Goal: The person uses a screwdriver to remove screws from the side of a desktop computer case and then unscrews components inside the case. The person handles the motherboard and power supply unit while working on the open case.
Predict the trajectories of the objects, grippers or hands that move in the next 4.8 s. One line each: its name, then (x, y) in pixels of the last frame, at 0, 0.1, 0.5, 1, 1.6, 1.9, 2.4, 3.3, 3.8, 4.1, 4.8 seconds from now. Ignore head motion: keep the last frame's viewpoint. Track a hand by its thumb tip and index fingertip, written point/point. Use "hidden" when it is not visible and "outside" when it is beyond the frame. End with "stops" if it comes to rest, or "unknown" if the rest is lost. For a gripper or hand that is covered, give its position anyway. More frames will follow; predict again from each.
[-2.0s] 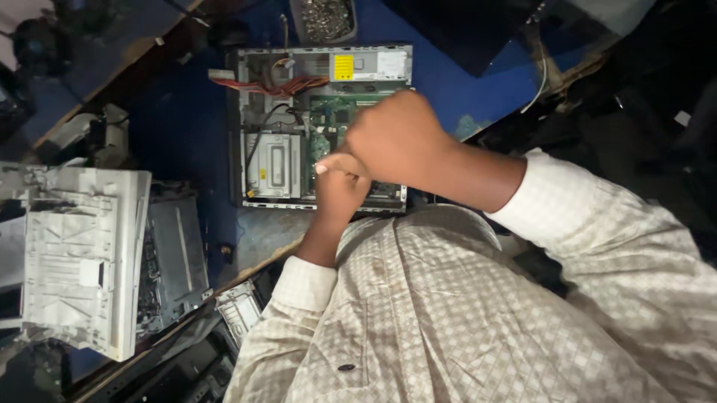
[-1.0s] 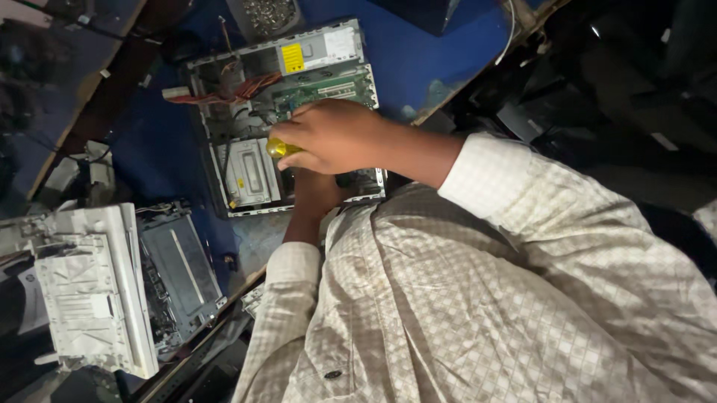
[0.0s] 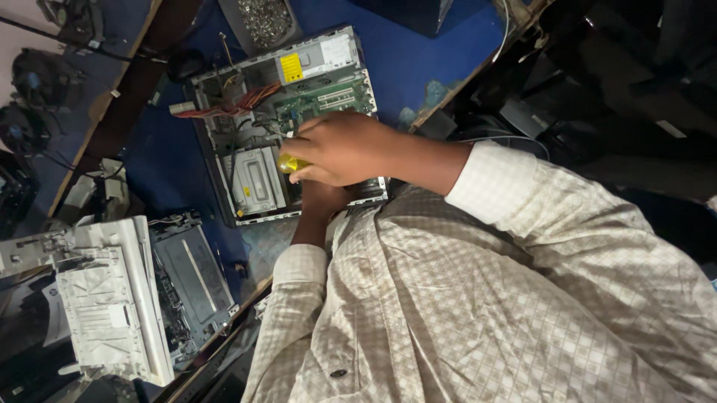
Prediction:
yellow-handled screwdriver: (292, 165) (292, 161) (290, 169) (295, 164) (297, 176) (297, 162) hidden hidden (305, 176) (316, 170) (312, 169)
left hand: (354, 176)/(345, 149) (354, 175)/(346, 148) (354, 170)/(346, 144) (355, 179)/(353, 153) (361, 173)/(357, 149) (357, 171)/(344, 146) (343, 169)/(339, 169) (337, 168)/(335, 174) (334, 163)/(332, 157) (336, 158)/(334, 156) (331, 163)/(324, 147)
right hand: (298, 182)/(294, 153) (297, 182)/(292, 154) (298, 187)/(292, 163) (300, 181)/(269, 155) (302, 184)/(293, 162) (294, 170)/(291, 147) (299, 187)/(308, 162) (286, 187)/(315, 158) (285, 194)/(276, 173) (294, 169)/(326, 139) (297, 182)/(304, 154)

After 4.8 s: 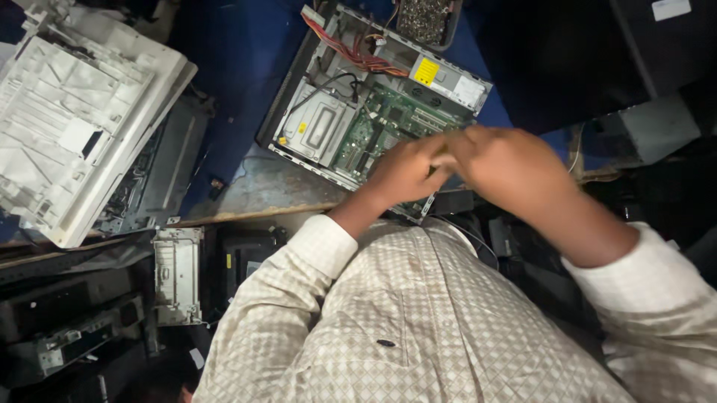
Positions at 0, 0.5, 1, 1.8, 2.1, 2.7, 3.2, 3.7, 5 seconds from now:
yellow-handled screwdriver: (439, 163) (440, 158) (445, 154) (449, 152) (455, 146) (398, 173) (379, 177) (370, 185) (368, 188)
left hand: (448, 170)/(454, 155) (452, 166)/(456, 154) (452, 163)/(457, 146) (456, 162)/(456, 150) (454, 160)/(448, 149) (399, 184)/(399, 165) (386, 186)/(383, 169) (382, 192)/(382, 179) (378, 189)/(382, 167)
right hand: (434, 164)/(455, 149) (444, 148)/(479, 144) (440, 148)/(482, 144) (442, 149)/(475, 141) (484, 155)/(457, 131) (404, 181)/(388, 160) (379, 189)/(363, 167) (376, 192)/(353, 179) (355, 189)/(369, 162)

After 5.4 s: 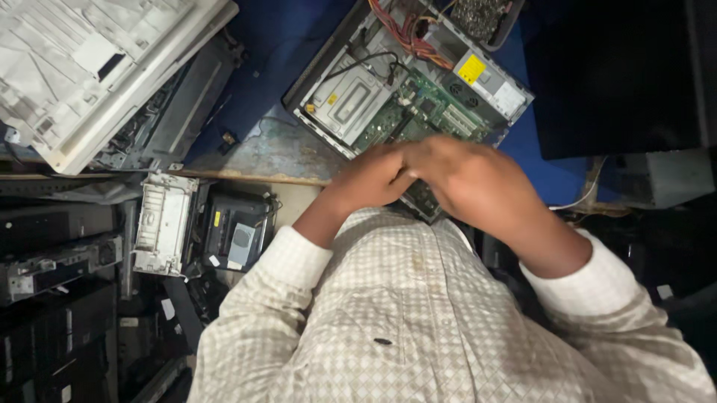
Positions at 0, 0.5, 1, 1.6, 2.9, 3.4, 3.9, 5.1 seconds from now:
yellow-handled screwdriver: (418, 168) (434, 163) (450, 159) (490, 145) (494, 150) (500, 149) (508, 155) (496, 137)
left hand: (415, 175)/(426, 155) (426, 176)/(432, 162) (445, 175)/(452, 160) (495, 162)/(499, 141) (495, 168)/(505, 152) (482, 162)/(494, 149) (485, 162)/(499, 150) (496, 155)/(504, 138)
right hand: (408, 177)/(417, 160) (431, 180)/(420, 151) (442, 171)/(450, 153) (501, 149)/(504, 126) (501, 158)/(509, 130) (485, 165)/(521, 142) (465, 147)/(505, 141) (497, 138)/(501, 132)

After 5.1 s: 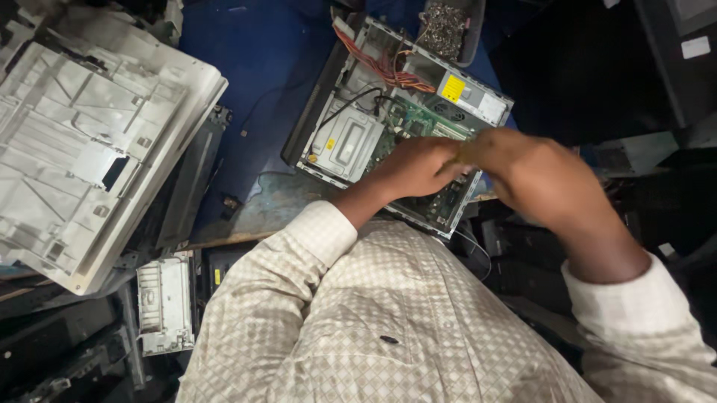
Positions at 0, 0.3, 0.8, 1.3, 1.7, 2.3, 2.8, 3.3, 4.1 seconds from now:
yellow-handled screwdriver: (465, 156) (467, 156) (451, 163) (453, 157) (443, 164) (455, 158) (449, 156) (453, 167) (487, 204)
left hand: (467, 169)/(471, 153) (464, 171)/(471, 151) (456, 170)/(455, 158) (452, 172)/(456, 154) (452, 168)/(449, 156) (451, 168)/(460, 148) (449, 167)/(453, 156) (452, 171)/(457, 152) (481, 214)/(485, 200)
right hand: (468, 160)/(470, 153) (461, 164)/(488, 158) (449, 168)/(470, 160) (442, 153)/(464, 151) (441, 145)/(467, 151) (451, 170)/(455, 140) (450, 158)/(478, 154) (454, 166)/(473, 155) (489, 205)/(500, 179)

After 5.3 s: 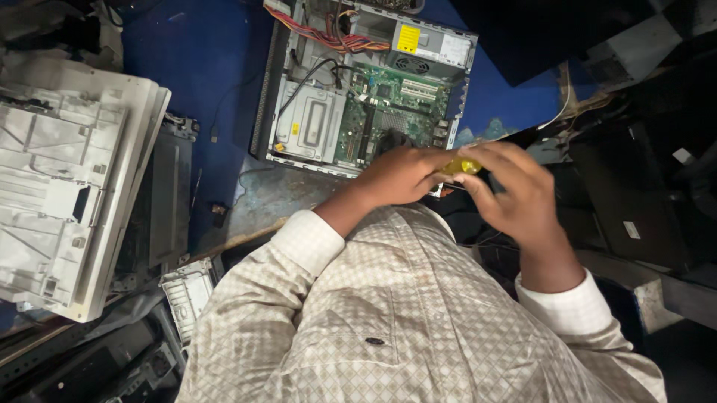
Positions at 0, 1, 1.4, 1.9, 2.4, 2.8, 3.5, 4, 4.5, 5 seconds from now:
yellow-handled screwdriver: (460, 167) (469, 159) (455, 168) (460, 166) (445, 171) (463, 170) (475, 157) (462, 164) (454, 165) (467, 157)
right hand: (458, 173)/(465, 147) (438, 166)/(468, 146) (453, 176)/(489, 165) (443, 174)/(462, 155) (457, 164)/(496, 169) (450, 170)/(489, 168) (458, 161)/(487, 150) (458, 145)/(493, 151) (449, 149)/(476, 152) (449, 167)/(467, 150)

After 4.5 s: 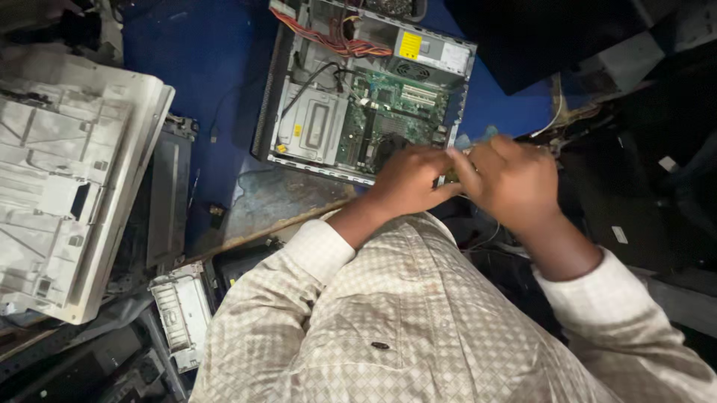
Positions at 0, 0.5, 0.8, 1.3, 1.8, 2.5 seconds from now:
yellow-handled screwdriver: (453, 174) (465, 166) (448, 191) (460, 193) (484, 192) (571, 145)
left hand: (457, 185)/(457, 168) (457, 180)/(466, 160) (452, 199)/(457, 184) (447, 200)/(458, 185) (465, 179)/(484, 151) (561, 174)/(561, 178)
right hand: (448, 158)/(474, 161) (448, 175)/(465, 159) (453, 205)/(457, 180) (454, 210)/(464, 184) (467, 191)/(489, 184) (609, 172)/(607, 176)

